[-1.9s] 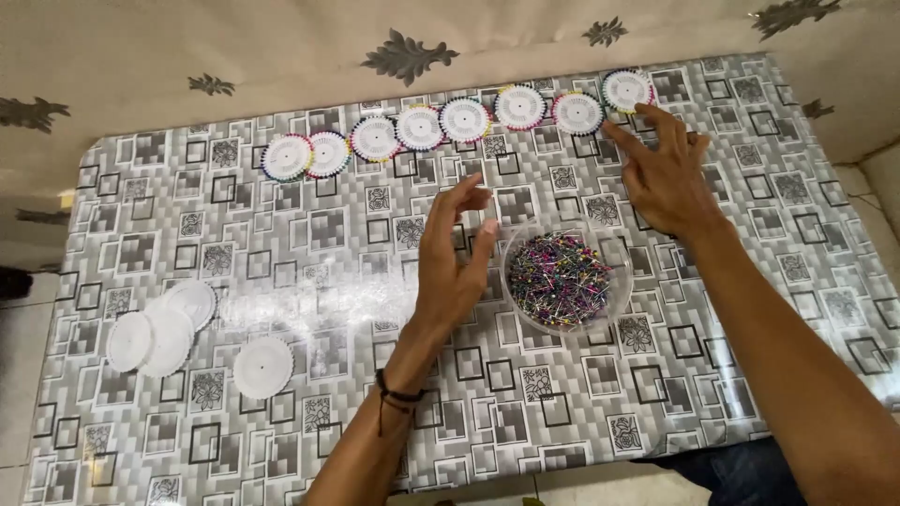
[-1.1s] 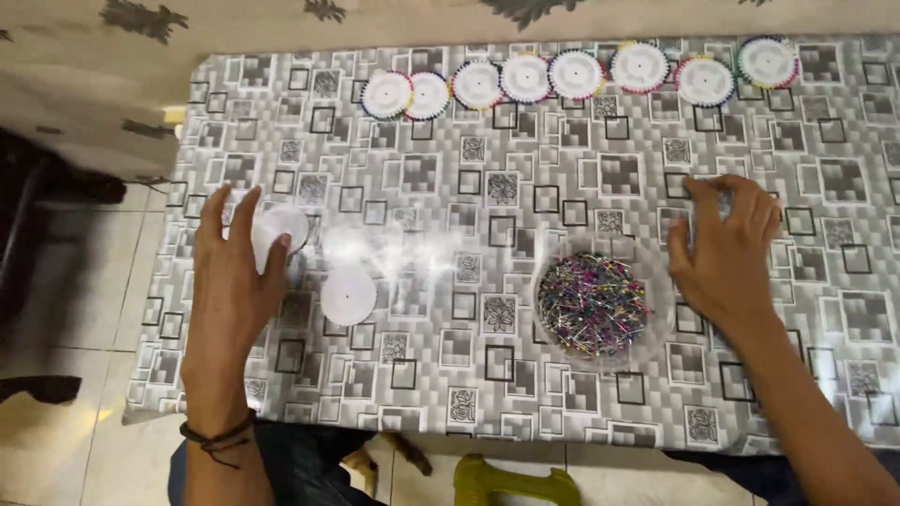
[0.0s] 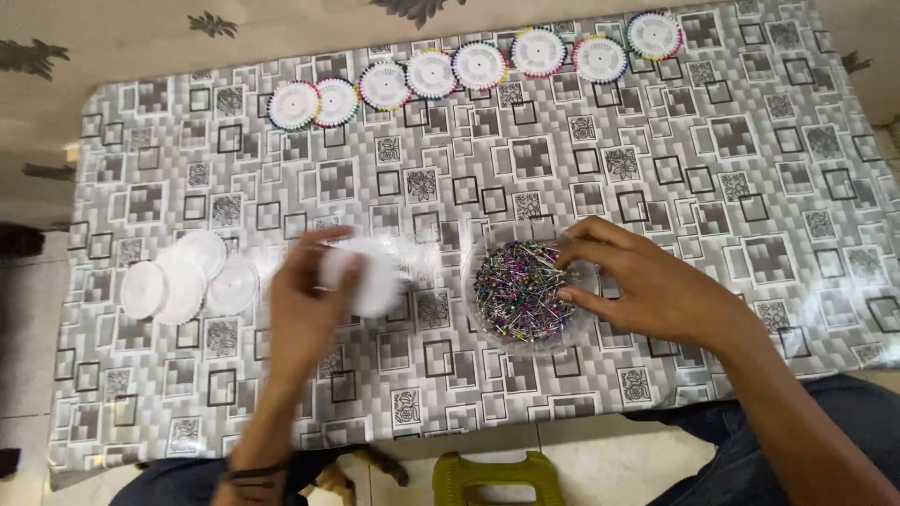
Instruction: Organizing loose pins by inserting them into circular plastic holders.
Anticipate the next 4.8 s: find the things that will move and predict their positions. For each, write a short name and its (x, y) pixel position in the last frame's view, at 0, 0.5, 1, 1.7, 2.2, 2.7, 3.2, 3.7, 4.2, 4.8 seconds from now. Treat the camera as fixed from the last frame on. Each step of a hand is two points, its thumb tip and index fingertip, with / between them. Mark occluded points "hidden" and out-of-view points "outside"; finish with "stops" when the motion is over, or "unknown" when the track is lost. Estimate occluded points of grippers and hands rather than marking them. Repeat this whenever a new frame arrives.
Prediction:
white round plastic pin holder: (364, 280) (448, 326) (465, 293) (479, 295) (475, 292) (487, 302) stops
clear plastic bowl of colorful pins: (532, 290) (510, 302) (500, 322) (511, 325) (501, 316) stops
left hand: (362, 262)/(349, 234) (446, 309)/(455, 292) (462, 312)/(442, 275) (474, 312)/(460, 283) (473, 311)/(460, 284) (483, 319)/(478, 294) (488, 319)/(481, 287) (485, 318)/(481, 289) stops
right hand: (563, 299)/(553, 271) (543, 296)/(535, 290) (537, 322)/(524, 303) (540, 325)/(528, 314) (543, 322)/(533, 311) (539, 292)/(542, 277) (513, 296)/(515, 278) (514, 295)/(515, 278) (506, 305)/(508, 284) (510, 302)/(509, 284)

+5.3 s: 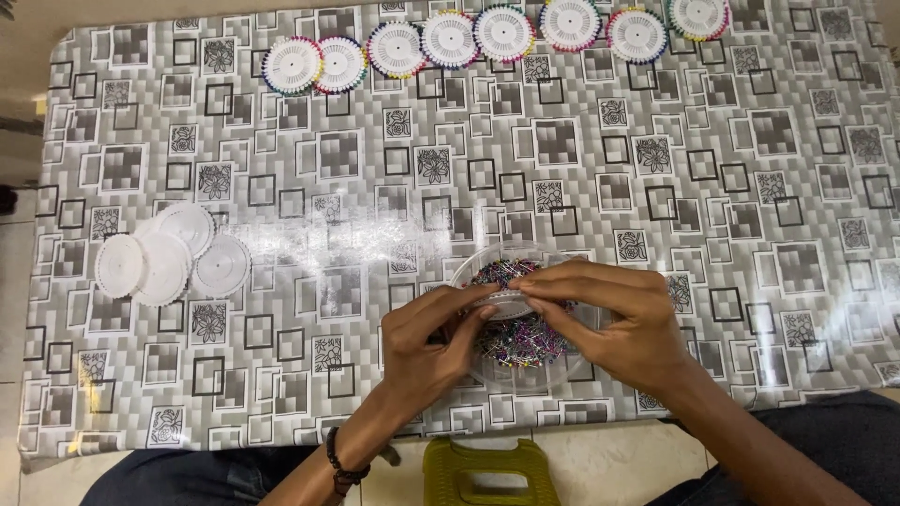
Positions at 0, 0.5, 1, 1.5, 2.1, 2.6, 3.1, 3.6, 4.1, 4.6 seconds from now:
white round plastic pin holder: (503, 305) (502, 303) (499, 297) (481, 277) (483, 278) (505, 300) (518, 312) stops
left hand: (491, 314)/(490, 289) (489, 309)/(491, 291) (481, 299)/(482, 280) (463, 290)/(443, 259) (464, 290)/(450, 261) (488, 310)/(478, 279) (500, 320)/(504, 295) (500, 320)/(504, 295) (498, 318)/(504, 295) (495, 315)/(496, 288)
right hand: (529, 309)/(522, 288) (534, 304)/(527, 284) (553, 280)/(542, 267) (549, 330)/(543, 319) (546, 332)/(543, 331) (549, 294)/(547, 276) (537, 285)/(535, 269) (537, 286)/(536, 270) (542, 283)/(542, 266) (542, 285)/(545, 269)

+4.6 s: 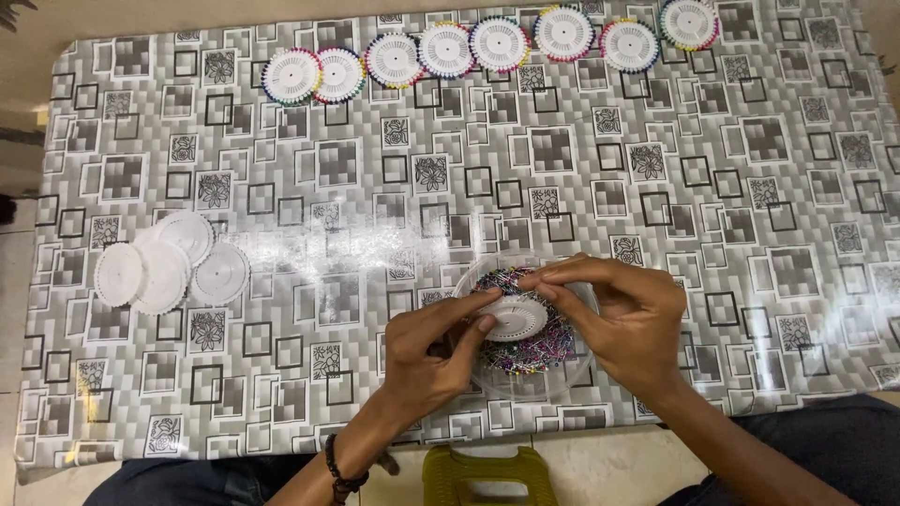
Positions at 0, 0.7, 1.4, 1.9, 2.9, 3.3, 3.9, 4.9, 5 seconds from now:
white round plastic pin holder: (512, 318) (510, 315) (505, 310) (506, 308) (462, 274) (481, 288) (519, 315) stops
left hand: (494, 321)/(495, 295) (492, 320)/(491, 294) (485, 318)/(486, 291) (487, 317)/(482, 280) (443, 287)/(422, 255) (459, 301)/(446, 263) (498, 328)/(503, 298) stops
right hand: (540, 291)/(543, 275) (526, 301)/(528, 280) (525, 310)/(522, 291) (526, 310)/(525, 279) (520, 365)/(516, 347) (532, 331)/(529, 315) (535, 288)/(539, 268) (531, 296)/(531, 273) (529, 297)/(528, 273)

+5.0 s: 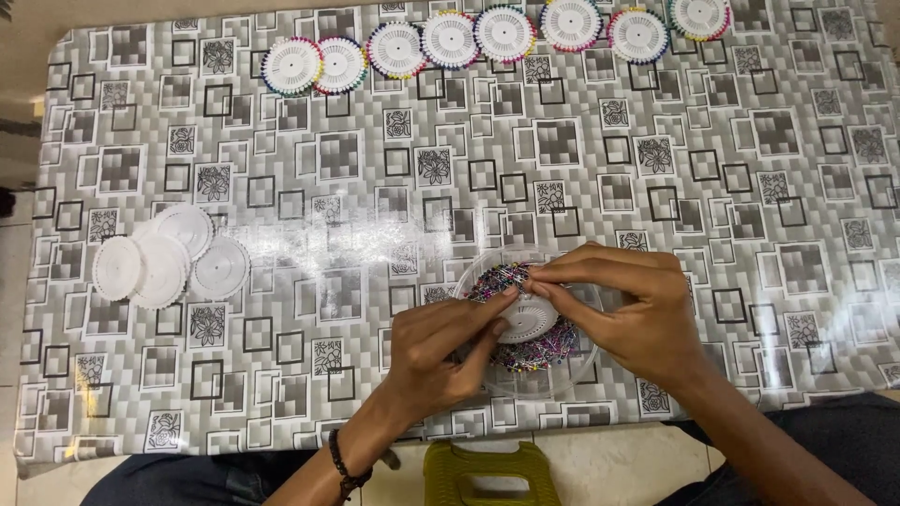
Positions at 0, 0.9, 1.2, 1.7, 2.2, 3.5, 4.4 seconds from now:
white round plastic pin holder: (523, 316) (511, 315) (506, 310) (506, 308) (506, 307) (506, 312) (503, 300)
left hand: (505, 325)/(510, 296) (497, 318)/(494, 293) (487, 307)/(493, 291) (487, 304)/(491, 286) (485, 312)/(484, 287) (489, 309)/(488, 289) (480, 322)/(482, 324)
right hand: (533, 296)/(533, 271) (533, 302)/(529, 276) (534, 304)/(521, 277) (527, 298)/(520, 276) (601, 283)/(604, 269) (534, 308)/(517, 283) (558, 314)/(549, 269)

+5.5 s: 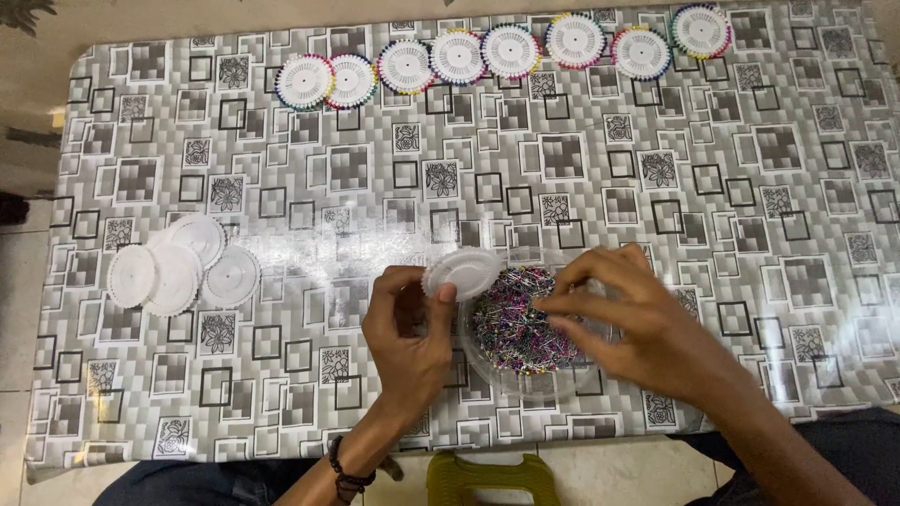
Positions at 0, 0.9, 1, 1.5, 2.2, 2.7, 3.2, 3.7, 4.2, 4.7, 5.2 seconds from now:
white round plastic pin holder: (463, 274) (473, 283) (466, 276) (467, 275) (506, 302) (521, 316) (517, 316) (514, 312) (491, 289) (476, 278) (493, 293)
left hand: (449, 287)/(433, 278) (460, 292)/(444, 254) (454, 286)/(437, 248) (453, 283)/(440, 246) (494, 310)/(488, 270) (512, 319)/(512, 286) (508, 315)/(513, 286) (503, 313)/(508, 285) (471, 293)/(465, 260) (456, 281)/(451, 248) (476, 294)/(474, 258)
right hand: (558, 339)/(539, 311) (516, 346)/(507, 328) (520, 335)/(512, 315) (518, 353)/(504, 332) (566, 265)/(562, 255) (540, 289)/(538, 270) (537, 296)/(517, 288) (533, 306)/(517, 286) (572, 326)/(558, 303) (578, 329)/(563, 309) (573, 331)/(558, 313)

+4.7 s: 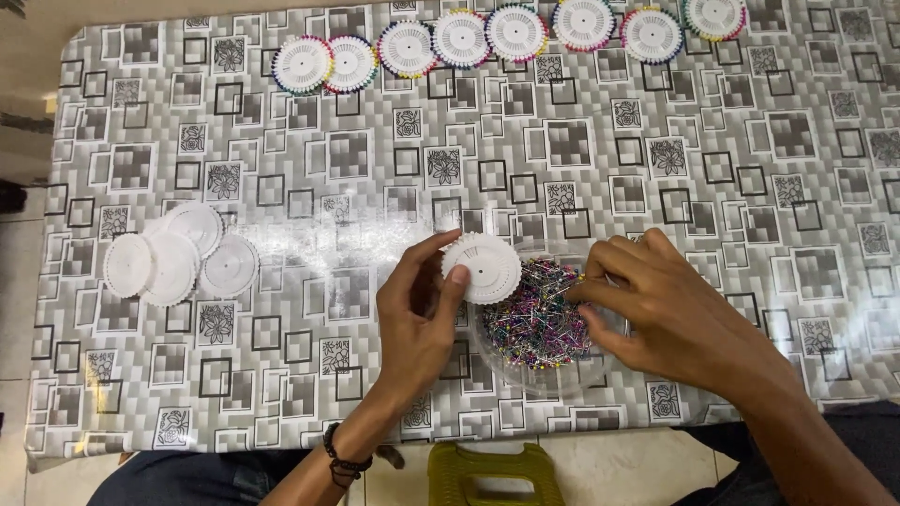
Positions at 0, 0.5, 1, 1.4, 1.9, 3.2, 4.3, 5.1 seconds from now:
white round plastic pin holder: (481, 268) (499, 284) (517, 299) (502, 287) (500, 282) (505, 288) (537, 324) (533, 319)
left hand: (461, 271)/(455, 238) (481, 285)/(479, 248) (504, 304)/(502, 268) (486, 290)/(481, 255) (481, 285)/(475, 250) (489, 292)/(485, 256) (522, 330)/(523, 296) (521, 320)/(523, 289)
right hand: (584, 321)/(569, 300) (579, 323)/(564, 304) (578, 298)/(576, 279) (598, 275)/(579, 247) (567, 308)/(546, 283) (577, 299)/(576, 285) (561, 296)/(563, 272) (551, 305)/(550, 288)

